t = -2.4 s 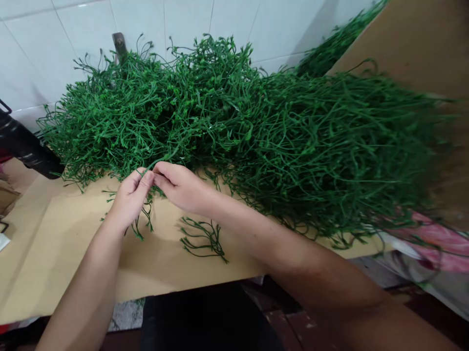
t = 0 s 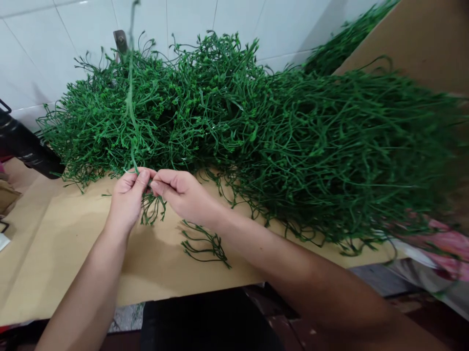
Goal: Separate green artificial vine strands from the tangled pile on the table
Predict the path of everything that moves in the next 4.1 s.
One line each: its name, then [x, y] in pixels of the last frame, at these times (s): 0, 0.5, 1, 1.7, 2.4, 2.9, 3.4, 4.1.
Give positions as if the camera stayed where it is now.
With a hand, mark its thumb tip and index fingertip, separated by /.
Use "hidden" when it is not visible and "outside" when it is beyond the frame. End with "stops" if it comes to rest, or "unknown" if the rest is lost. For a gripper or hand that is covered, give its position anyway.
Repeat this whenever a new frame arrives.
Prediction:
long green branched vine stem: [136, 170] [90, 169] [93, 168] [129, 179] [144, 177] [148, 176] [153, 181] [153, 183]
left hand: [153, 168]/[155, 178] [88, 154]/[101, 168] [91, 150]/[105, 169] [150, 168]/[154, 169] [166, 178]/[158, 180] [168, 179]/[161, 177] [173, 188]/[167, 200] [170, 189]/[167, 204]

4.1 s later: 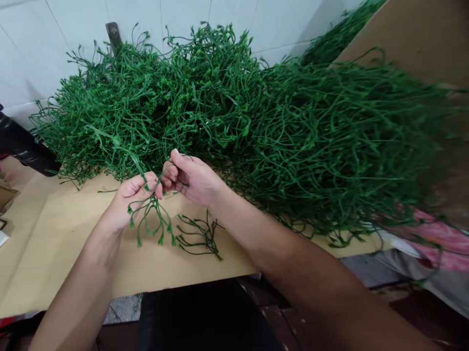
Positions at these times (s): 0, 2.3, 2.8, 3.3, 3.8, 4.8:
long green branched vine stem: [144, 179] [148, 167] [149, 169] [153, 170] [150, 173] [146, 177]
left hand: [160, 185]/[159, 200] [161, 176]/[158, 169] [161, 178]/[155, 171] [161, 173]/[154, 178] [162, 178]/[155, 190] [150, 191]/[151, 198]
right hand: [166, 147]/[174, 176] [255, 101]/[271, 71] [158, 173]/[163, 180] [160, 171]/[165, 178] [153, 178]/[164, 191] [164, 178]/[170, 193]

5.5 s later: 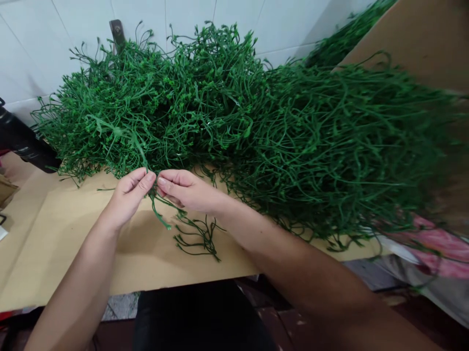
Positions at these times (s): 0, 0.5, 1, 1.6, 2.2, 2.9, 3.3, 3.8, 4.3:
long green branched vine stem: [147, 172] [128, 178] [137, 170] [137, 173] [130, 175] [131, 172] [128, 170] [113, 157] hidden
left hand: [160, 175]/[156, 188] [135, 165]/[136, 193] [150, 167]/[154, 180] [137, 162]/[146, 176] [128, 151]/[135, 176] [134, 159]/[145, 177] [139, 158]/[143, 183] [135, 165]/[137, 186] [192, 216]/[184, 227]
right hand: [152, 181]/[166, 194] [166, 167]/[176, 188] [286, 76]/[298, 87] [142, 184]/[147, 187] [143, 197]/[157, 206] [132, 204]/[140, 209] [136, 214]/[149, 221] [149, 239]/[150, 243] [248, 129]/[241, 123]

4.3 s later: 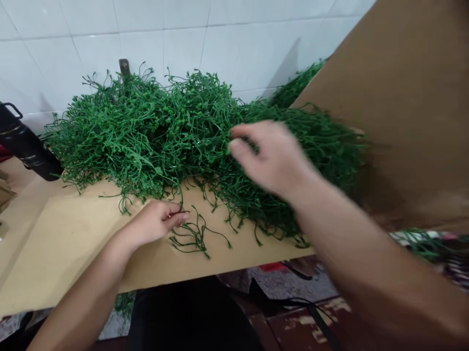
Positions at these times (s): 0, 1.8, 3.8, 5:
small dark green vine sprig: [192, 235] [190, 230] [178, 200] [176, 197]
left hand: [189, 217]/[181, 228] [126, 294]/[132, 283] [179, 187]/[187, 204] [171, 186]/[177, 192]
right hand: [229, 149]/[224, 144] [208, 224]/[201, 222] [214, 162]/[210, 164] [193, 189]/[195, 194]

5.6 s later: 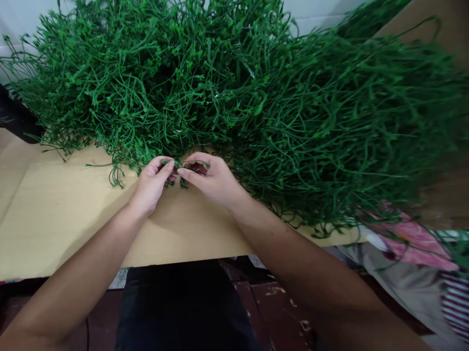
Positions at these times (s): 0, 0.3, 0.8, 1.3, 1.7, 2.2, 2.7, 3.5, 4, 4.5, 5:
small dark green vine sprig: [176, 173] [180, 173] [169, 173] [175, 171] [180, 174] [177, 179] [175, 177] [178, 179] [183, 172] [176, 175] [180, 183]
small bunch of short green vine strands: hidden hidden hidden hidden hidden hidden hidden hidden [199, 174] [206, 174] [201, 190]
left hand: [175, 162]/[173, 164] [179, 163]/[176, 167] [164, 158]/[162, 161] [173, 157]/[170, 167] [183, 163]/[173, 177] [182, 164]/[171, 179] [178, 162]/[173, 177] [181, 162]/[176, 179] [189, 165]/[178, 180] [182, 163]/[174, 181] [185, 166]/[180, 184]
right hand: [172, 176]/[183, 171] [186, 163]/[191, 164] [192, 162]/[193, 169] [191, 149]/[188, 166] [182, 158]/[186, 170] [204, 147]/[202, 155] [202, 148]/[204, 158] [183, 168]/[195, 172] [183, 160]/[197, 164] [194, 154]/[206, 165] [182, 175]/[185, 179]

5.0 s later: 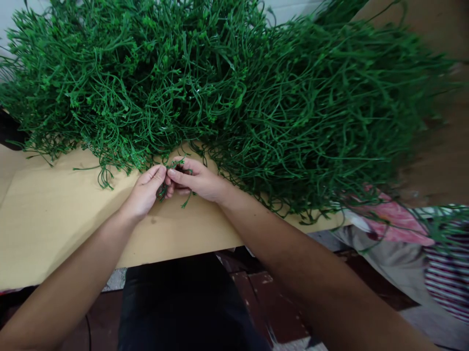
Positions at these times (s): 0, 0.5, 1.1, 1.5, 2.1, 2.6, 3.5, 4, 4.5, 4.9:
small dark green vine sprig: [166, 181] [166, 178] [168, 174] [168, 175] [164, 173] [159, 173] [152, 163] [157, 169] [162, 168] [166, 167]
small bunch of short green vine strands: [187, 187] [183, 183] hidden hidden [183, 193] [177, 198] [124, 328] [195, 170] [186, 173] [192, 170]
left hand: [170, 164]/[167, 182] [172, 164]/[164, 184] [174, 170]/[163, 189] [170, 169]/[159, 188] [166, 156]/[164, 169] [166, 155]/[157, 169] [150, 151]/[148, 160] [151, 151]/[154, 181] [164, 161]/[159, 169] [162, 164]/[154, 156]
right hand: [165, 173]/[171, 177] [169, 159]/[178, 165] [168, 158]/[176, 165] [170, 155]/[177, 161] [166, 163]/[174, 175] [164, 171]/[169, 183] [148, 288]/[146, 296] [171, 157]/[170, 159] [161, 165]/[171, 166] [169, 161]/[179, 167]

